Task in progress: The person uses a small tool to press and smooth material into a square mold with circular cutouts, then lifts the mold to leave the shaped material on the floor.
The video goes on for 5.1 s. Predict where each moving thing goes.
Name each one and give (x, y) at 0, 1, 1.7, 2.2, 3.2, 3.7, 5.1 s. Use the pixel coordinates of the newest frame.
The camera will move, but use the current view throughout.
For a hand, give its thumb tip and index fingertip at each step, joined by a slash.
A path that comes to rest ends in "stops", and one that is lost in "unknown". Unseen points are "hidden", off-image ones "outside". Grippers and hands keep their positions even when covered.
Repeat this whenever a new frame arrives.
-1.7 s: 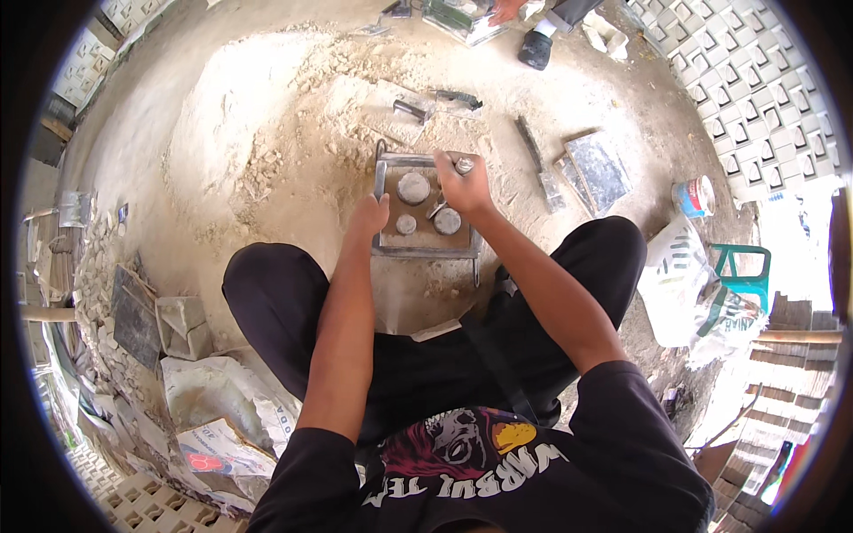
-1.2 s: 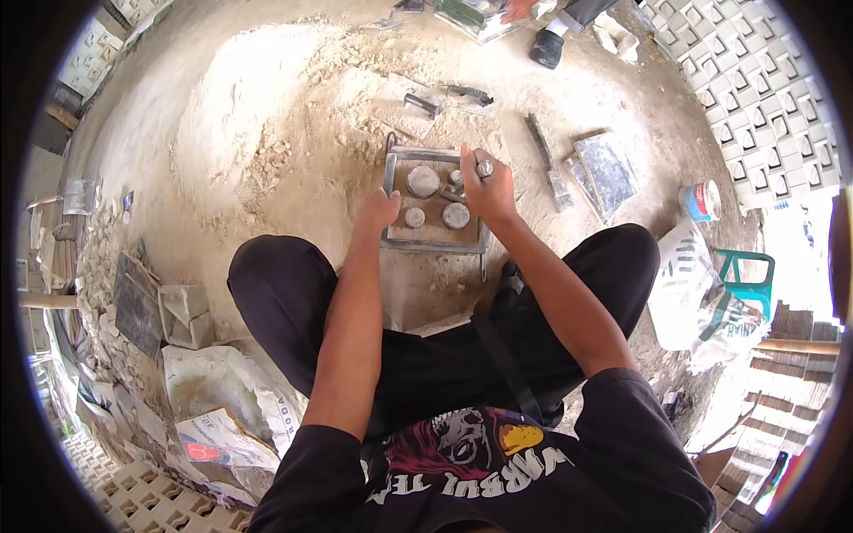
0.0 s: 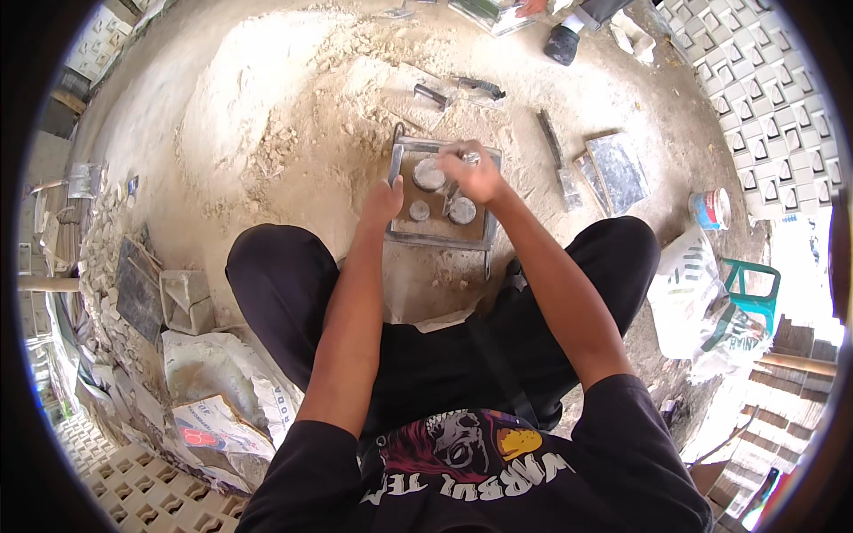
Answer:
long-handled metal tamping tool: (460, 177) (456, 188) (452, 188) (455, 192) (466, 182) (461, 173) (463, 110)
right hand: (434, 152)/(441, 144) (429, 174)/(436, 179) (430, 172)/(434, 184) (445, 168)/(444, 182) (457, 157)/(459, 175) (451, 145)/(454, 162) (452, 73)/(451, 90)

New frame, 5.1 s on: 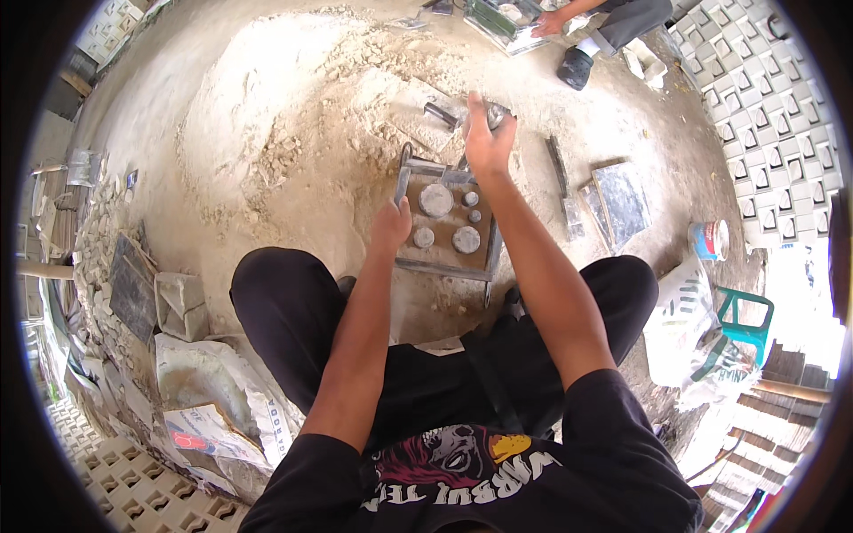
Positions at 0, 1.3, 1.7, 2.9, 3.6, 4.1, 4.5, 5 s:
long-handled metal tamping tool: (478, 140) (478, 149) (469, 150) (480, 166) (435, 133) (478, 146) (496, 156) (486, 155)
right hand: (471, 101)/(467, 118) (493, 120)/(483, 150) (482, 124)/(479, 155) (512, 135)/(498, 157) (426, 108)/(435, 138) (486, 124)/(493, 155) (500, 130)/(503, 163) (478, 149)/(500, 166)

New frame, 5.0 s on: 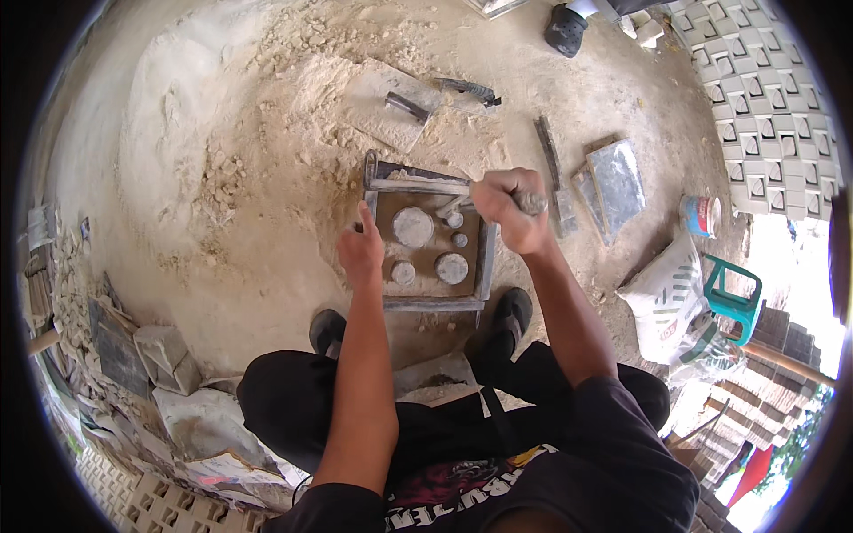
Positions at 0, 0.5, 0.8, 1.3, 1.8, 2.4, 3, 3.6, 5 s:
long-handled metal tamping tool: (480, 200) (462, 241) (465, 219) (495, 248) (487, 233) (465, 263) (449, 263) (391, 247) (382, 245)
left hand: (366, 205)/(366, 233) (367, 204)/(368, 234) (368, 202)/(368, 230) (368, 202)/(367, 229) (368, 201)/(368, 231) (368, 202)/(368, 231) (345, 222)/(370, 229) (347, 237)/(368, 252) (349, 235)/(368, 253)
right hand: (469, 194)/(499, 212) (455, 254)/(480, 250) (462, 228)/(483, 235) (538, 226)/(539, 256) (500, 211)/(502, 244) (474, 254)/(484, 278) (490, 213)/(482, 254) (383, 199)/(412, 228) (381, 260)/(416, 239)

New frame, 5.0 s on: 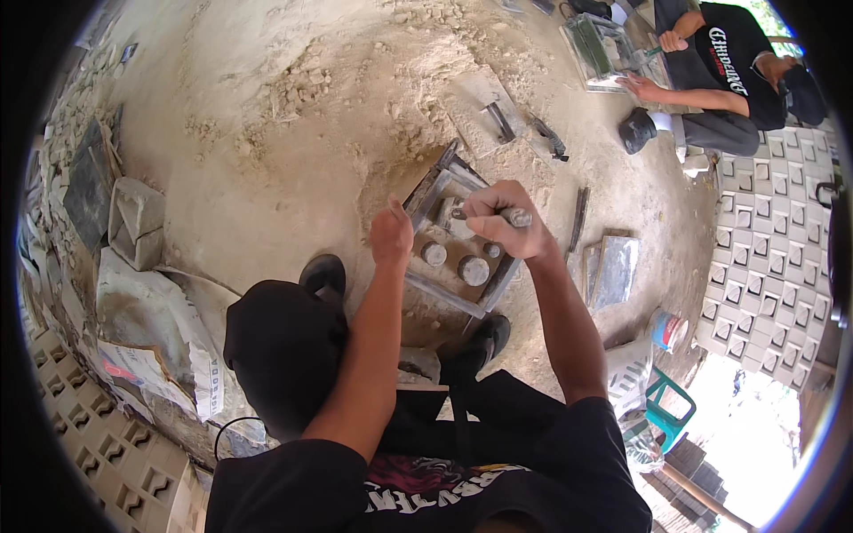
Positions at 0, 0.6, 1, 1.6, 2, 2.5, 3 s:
long-handled metal tamping tool: (480, 215) (480, 221) (474, 231) (460, 235) (532, 235) hidden hidden
left hand: (395, 198)/(398, 223) (396, 195)/(397, 219) (390, 197)/(397, 223) (384, 209)/(378, 238) (385, 219)/(365, 208) unknown
right hand: (477, 226)/(508, 225) (476, 228)/(503, 232) (470, 236)/(490, 249) (428, 262)/(447, 261) (529, 215)/(511, 229) unknown

